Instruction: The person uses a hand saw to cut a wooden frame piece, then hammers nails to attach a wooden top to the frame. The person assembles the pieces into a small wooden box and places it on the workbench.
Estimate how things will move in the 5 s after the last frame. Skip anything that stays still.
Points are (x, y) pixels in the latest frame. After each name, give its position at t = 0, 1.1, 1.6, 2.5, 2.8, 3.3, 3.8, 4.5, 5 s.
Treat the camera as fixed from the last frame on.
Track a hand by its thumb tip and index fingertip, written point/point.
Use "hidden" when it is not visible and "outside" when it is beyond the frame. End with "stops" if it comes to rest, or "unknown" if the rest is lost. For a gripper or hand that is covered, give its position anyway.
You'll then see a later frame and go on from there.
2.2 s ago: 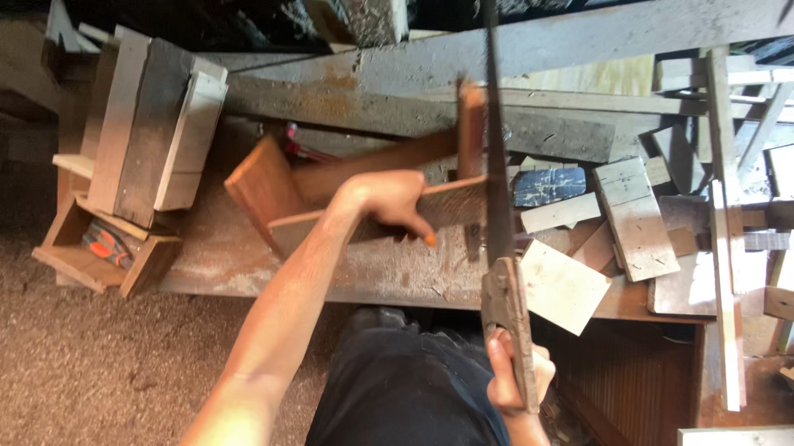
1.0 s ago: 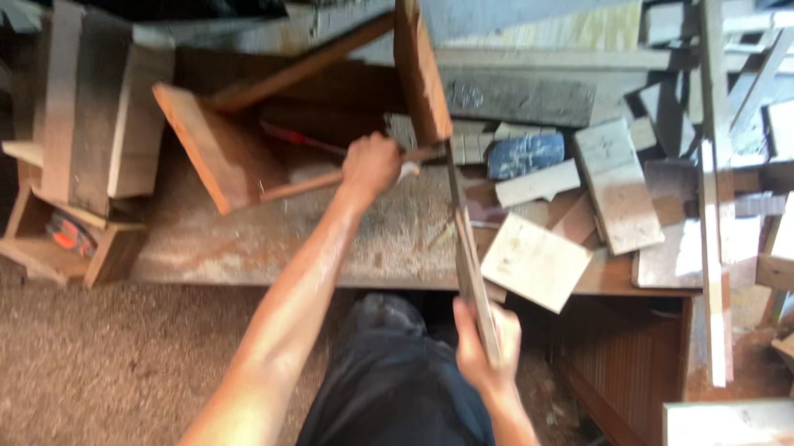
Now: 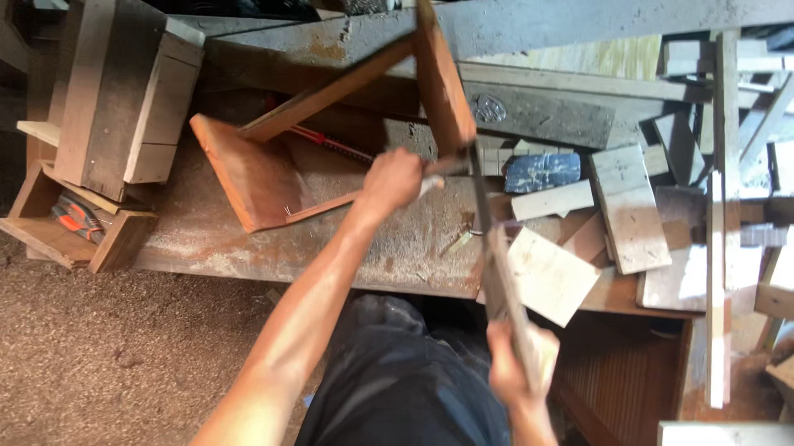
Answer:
wooden frame: (345, 136) (337, 153) (341, 143) (336, 149) (337, 148) (342, 140) stops
hand saw: (484, 211) (461, 177) (455, 192) (458, 161) (463, 106) (457, 175) (477, 106) (463, 118) (463, 109)
left hand: (445, 182)/(419, 178) (383, 90)/(380, 122) (383, 85)/(377, 94) (380, 81)/(376, 93) (384, 82)/(380, 92) (383, 77)/(371, 75) (382, 79)/(374, 83) (380, 78)/(373, 80) (385, 82)/(373, 75)
right hand: (491, 320)/(492, 331) (463, 289)/(467, 304) (435, 304)/(439, 320) (455, 283)/(466, 282) (458, 227)/(459, 244) (480, 293)/(470, 295) (489, 236)/(483, 240) (472, 246)/(470, 248) (465, 228)/(463, 241)

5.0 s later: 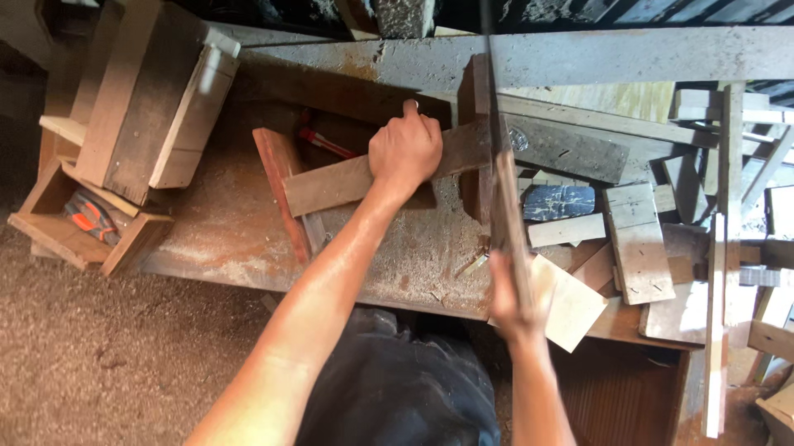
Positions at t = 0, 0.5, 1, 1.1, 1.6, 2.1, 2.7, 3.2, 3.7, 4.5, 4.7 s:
wooden frame: (378, 172) (380, 172) (376, 174) (376, 173) (385, 167) (386, 168) (388, 175) (393, 167) (387, 181) (387, 176) (391, 172)
hand saw: (500, 149) (534, 204) (502, 164) (504, 162) (501, 162) (496, 163) (521, 211) (515, 185) (490, 148) (511, 211) (494, 153)
right hand: (496, 261)/(493, 273) (530, 331)/(532, 333) (506, 279)/(503, 291) (507, 276)/(501, 288) (495, 282)/(496, 299) (500, 287)/(503, 311) (529, 311)/(531, 312) (507, 293)/(503, 300) (494, 268)/(500, 284) (518, 333)/(521, 313) (491, 276)/(492, 285)

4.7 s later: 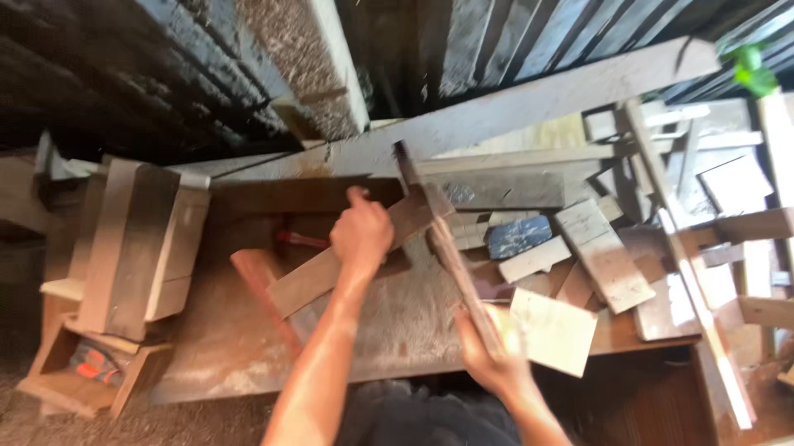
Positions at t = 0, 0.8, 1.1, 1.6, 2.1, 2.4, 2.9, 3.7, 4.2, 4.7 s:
hand saw: (434, 217) (444, 239) (465, 277) (458, 273) (450, 274) (428, 211) (431, 197) (441, 216) (429, 240) (493, 199)
right hand: (463, 324)/(467, 333) (496, 345)/(498, 347) (529, 386)/(528, 381) (524, 381)/(525, 377) (491, 346)/(492, 334) (469, 308)/(472, 325) (472, 296)/(476, 304) (506, 322)/(506, 329) (486, 343)/(488, 349) (518, 296)/(520, 300)

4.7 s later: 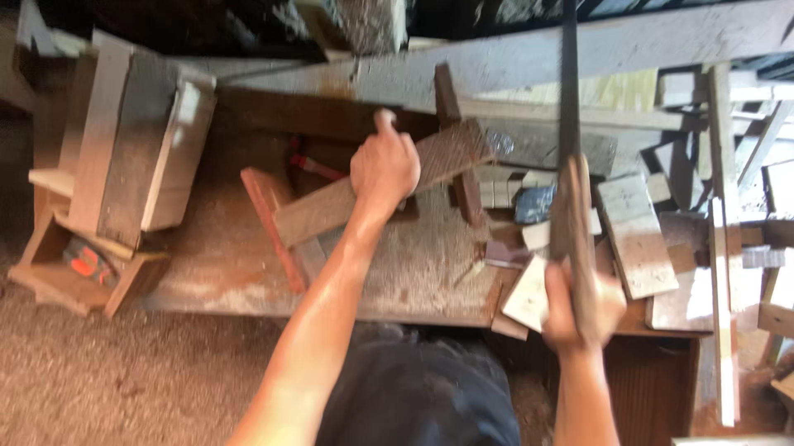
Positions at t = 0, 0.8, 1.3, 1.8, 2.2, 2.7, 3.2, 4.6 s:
wooden frame: (366, 186) (341, 224) (258, 268) (280, 234) (297, 224) (301, 223) (303, 227) (307, 222)
hand saw: (569, 155) (508, 152) (505, 158) stops
red claw hammer: (321, 170) (321, 170) (317, 186) (387, 225) (450, 221) (380, 262) (412, 290) (486, 225)
left hand: (399, 133)/(385, 119) (338, 175)/(340, 157) (273, 214)/(268, 198) (304, 185)/(301, 173) (330, 173)/(324, 167) (336, 174)/(326, 168) (339, 171)/(328, 164) (342, 170)/(333, 166)
right hand: (547, 265)/(547, 269) (473, 246)/(481, 225) (401, 215)/(403, 193) (477, 257)/(488, 251) (475, 269)/(480, 256) (442, 282)/(456, 265) (459, 301)/(471, 283) (488, 269)/(497, 260)

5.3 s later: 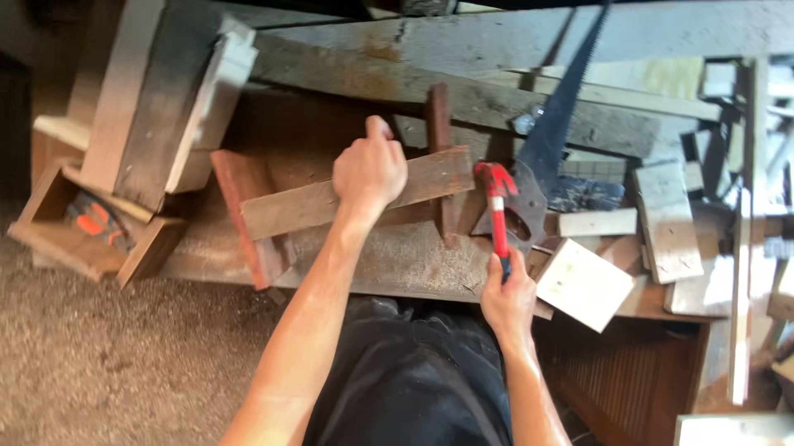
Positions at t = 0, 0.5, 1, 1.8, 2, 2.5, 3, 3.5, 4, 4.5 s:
wooden frame: (347, 195) (367, 193) (368, 197) (373, 196) (369, 190) (367, 196) (363, 182) (358, 171) (359, 176) (363, 178)
hand saw: (546, 142) (546, 142) (546, 142) (541, 149) (563, 164) (507, 199) (548, 197) (502, 186) (495, 200) (484, 181)
red claw hammer: (499, 221) (495, 195) (481, 210) stops
left hand: (391, 139)/(382, 135) (401, 142)/(397, 138) (398, 148)/(398, 145) (434, 154)/(413, 158) (434, 148)/(413, 160) (431, 142)/(410, 169) (453, 175)/(435, 179) (449, 180)/(434, 181) (448, 178)/(431, 181) (435, 115)/(412, 141)
right hand: (495, 253)/(507, 243) (483, 232)/(497, 215) (511, 202)/(507, 192) (497, 241)/(509, 225) (530, 228)/(540, 218) (525, 318)/(516, 330) (553, 320)/(540, 335) (517, 311)/(513, 323) (516, 323)/(517, 338) (510, 286)/(513, 304)

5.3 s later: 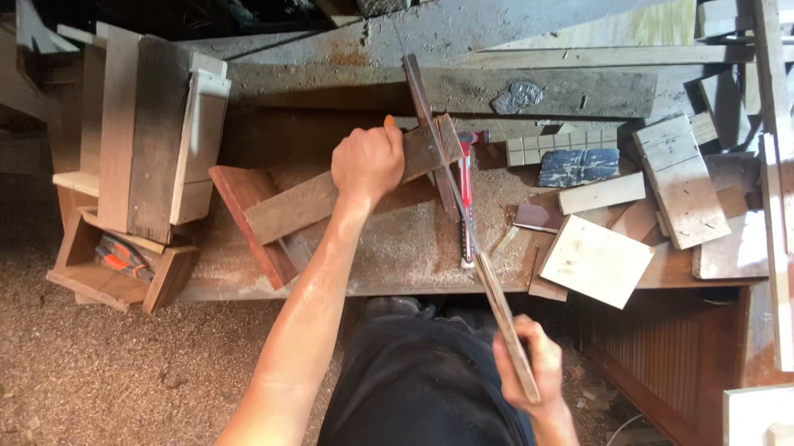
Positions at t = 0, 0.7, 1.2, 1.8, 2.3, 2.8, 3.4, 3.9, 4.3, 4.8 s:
wooden frame: (341, 183) (344, 189) (352, 203) (355, 200) (356, 197) (359, 200) (362, 200) (362, 205) (366, 198) (363, 205)
hand saw: (465, 221) (457, 212) (552, 187) (473, 183) (464, 189) (480, 181) (477, 217) (480, 208) (499, 170) (482, 157)
left hand: (392, 126)/(387, 160) (392, 131)/(386, 158) (399, 133)/(388, 163) (411, 138)/(404, 166) (411, 138)/(403, 165) (414, 138)/(406, 172) (414, 139)/(407, 172) (415, 140)/(410, 170) (417, 138)/(411, 170) (419, 142)/(416, 178)
right hand: (495, 345)/(504, 340) (490, 322)/(501, 322) (544, 319)/(538, 324) (495, 287)/(493, 283) (490, 291)/(495, 310) (504, 275)/(508, 289) (504, 310)/(507, 315) (509, 315)/(513, 323) (530, 285)/(527, 287) (514, 274)/(510, 273)

